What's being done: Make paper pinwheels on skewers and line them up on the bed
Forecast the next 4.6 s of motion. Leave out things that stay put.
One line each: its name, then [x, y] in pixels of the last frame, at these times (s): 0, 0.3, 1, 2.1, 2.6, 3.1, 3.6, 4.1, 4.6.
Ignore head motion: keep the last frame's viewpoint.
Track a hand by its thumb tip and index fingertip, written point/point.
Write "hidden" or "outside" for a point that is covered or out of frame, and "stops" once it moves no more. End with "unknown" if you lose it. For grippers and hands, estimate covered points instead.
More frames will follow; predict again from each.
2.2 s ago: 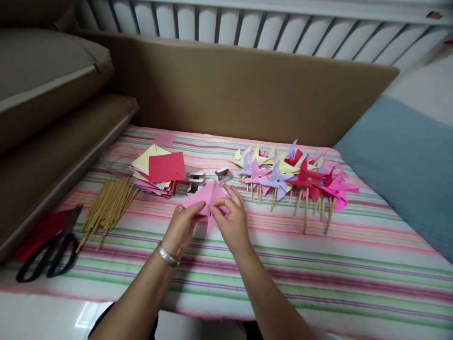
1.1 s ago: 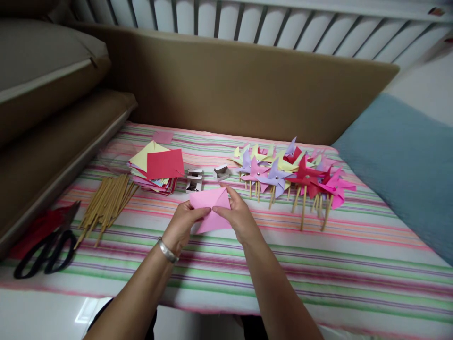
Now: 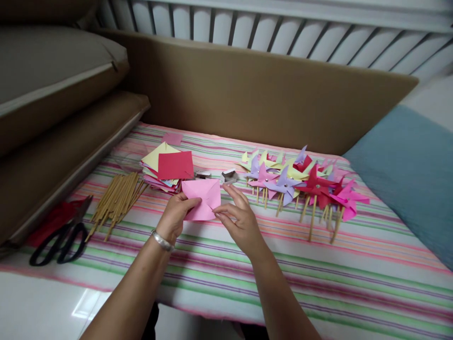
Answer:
pink paper pinwheel sheet: [202, 199] [201, 199] [202, 200] [212, 205] [213, 206] [220, 215] [225, 224] [225, 208] [211, 203]
left hand: [205, 199]/[202, 197] [204, 199]/[201, 198] [204, 199]/[200, 196] [215, 207]/[213, 206] [219, 209]/[217, 207] [217, 219]/[217, 218] [222, 227]/[224, 221] [225, 209]/[225, 206] [213, 202]/[210, 201]
right hand: [220, 212]/[213, 213] [220, 213]/[212, 213] [219, 217]/[213, 216] [217, 210]/[215, 211] [219, 210]/[218, 212] [227, 212]/[229, 188] [229, 225]/[217, 201] [227, 206]/[232, 189] [225, 203]/[230, 188]

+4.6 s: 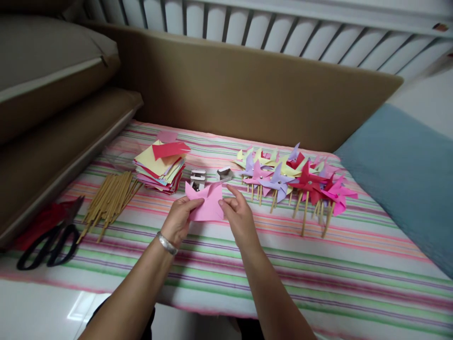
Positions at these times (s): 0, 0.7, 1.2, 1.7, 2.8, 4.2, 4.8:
pink paper pinwheel sheet: [206, 201] [198, 198] [208, 206] [208, 208] [219, 212] [193, 195] [207, 205]
left hand: [207, 200]/[205, 199] [201, 197]/[198, 197] [213, 206]/[211, 205] [215, 209]/[215, 206] [217, 212]/[209, 190] [195, 194]/[193, 193] [211, 205]/[208, 205]
right hand: [220, 201]/[225, 186] [212, 211]/[206, 211] [213, 208]/[212, 209] [214, 208]/[213, 210] [221, 212]/[223, 189] [209, 212]/[202, 209] [211, 209]/[210, 212]

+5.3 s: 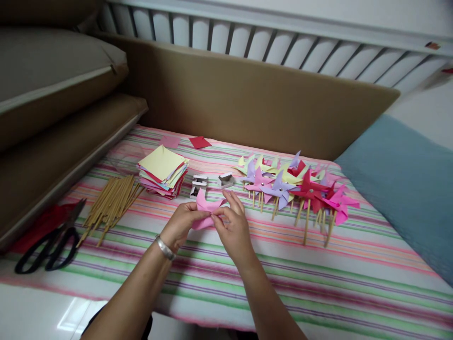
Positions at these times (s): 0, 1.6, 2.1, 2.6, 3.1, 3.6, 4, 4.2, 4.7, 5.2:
pink paper pinwheel sheet: [210, 212] [171, 189] [175, 193] [177, 189] [202, 200] [211, 205] [212, 206] [213, 206] [213, 207] [216, 209]
small metal pin: hidden hidden hidden hidden [231, 208] [214, 215] [216, 213] [216, 212] [217, 212] hidden
left hand: [214, 213]/[214, 210] [173, 189]/[172, 189] [176, 193]/[176, 192] [180, 190]/[179, 189] [203, 201]/[200, 201] [215, 207]/[214, 203] [217, 210]/[216, 209] stops
right hand: [215, 214]/[213, 216] [193, 190]/[196, 191] unknown

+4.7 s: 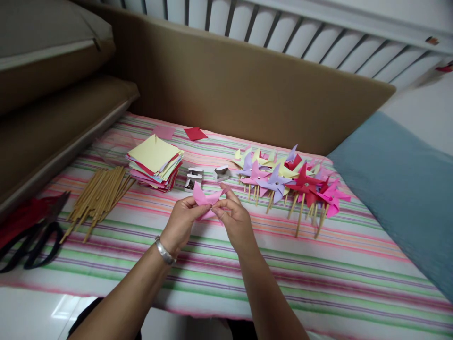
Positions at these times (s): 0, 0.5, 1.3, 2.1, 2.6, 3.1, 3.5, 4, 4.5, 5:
pink paper pinwheel sheet: [208, 201] [211, 203] [211, 207] [196, 200] [146, 231] [103, 184] [195, 211] [203, 215] stops
wooden skewer: hidden hidden hidden hidden hidden hidden [214, 198] [210, 207] stops
left hand: [214, 205]/[212, 204] [214, 205]/[214, 205] [216, 208]/[217, 203] [199, 203]/[195, 205] [127, 255]/[155, 227] [103, 186]/[101, 182] [194, 211]/[190, 209] [200, 213]/[203, 213] [201, 211]/[206, 210] [202, 210]/[205, 209]
right hand: [214, 207]/[212, 210] [213, 207]/[214, 208] [214, 207]/[218, 207] [209, 204]/[207, 198] [121, 194]/[115, 198] [149, 211]/[146, 210] [214, 203]/[209, 191] [213, 211]/[206, 202] [213, 211]/[209, 206] [212, 212]/[208, 208]

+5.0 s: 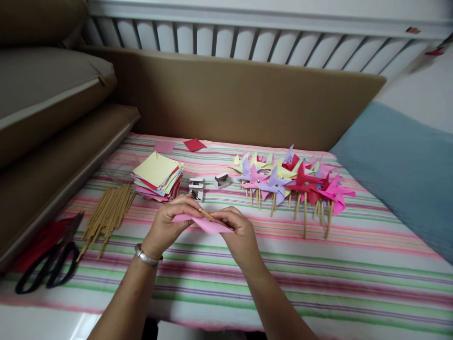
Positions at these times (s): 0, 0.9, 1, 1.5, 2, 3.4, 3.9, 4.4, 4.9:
pink paper pinwheel sheet: [205, 223] [204, 222] [204, 222] [206, 220] [206, 219] [205, 213] [193, 204] [203, 208] [256, 178]
small metal pin: hidden hidden hidden hidden hidden hidden hidden [207, 212] [260, 180]
wooden skewer: [211, 218] [211, 218] [211, 218] [206, 214] hidden hidden [210, 217] [222, 231] [257, 206]
left hand: [201, 219]/[204, 217] [201, 217]/[203, 218] [201, 217]/[203, 217] [203, 216]/[203, 216] [202, 215]/[200, 217] [204, 213]/[201, 209] [195, 205]/[192, 203] [204, 208]/[200, 202] [195, 206]/[192, 196]
right hand: [212, 220]/[208, 216] [212, 220]/[208, 216] [211, 220]/[208, 217] [215, 220]/[209, 217] [215, 221]/[209, 220] [216, 219]/[209, 217] [213, 222]/[206, 218] [228, 241]/[227, 249] [252, 213]/[250, 222]

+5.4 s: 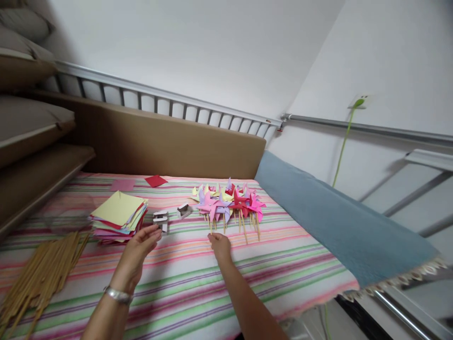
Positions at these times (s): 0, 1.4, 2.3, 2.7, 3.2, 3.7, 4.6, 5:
pale yellow paper square: [118, 208] [118, 208] [118, 208] [120, 210] [121, 209] [121, 210] [126, 217] [149, 224]
left hand: [161, 232]/[157, 227] [156, 230]/[154, 225] [45, 235]/[42, 233] [48, 235]/[45, 232] [54, 233]/[51, 231] [61, 232]/[58, 230] [111, 221]/[117, 219] [145, 228]/[146, 219]
right hand: [208, 233]/[207, 240] [212, 240]/[212, 243] [126, 230]/[120, 217] [124, 227]/[123, 215] [129, 226]/[121, 218] [123, 225]/[122, 221] [132, 223]/[127, 222] [174, 247]/[169, 235]

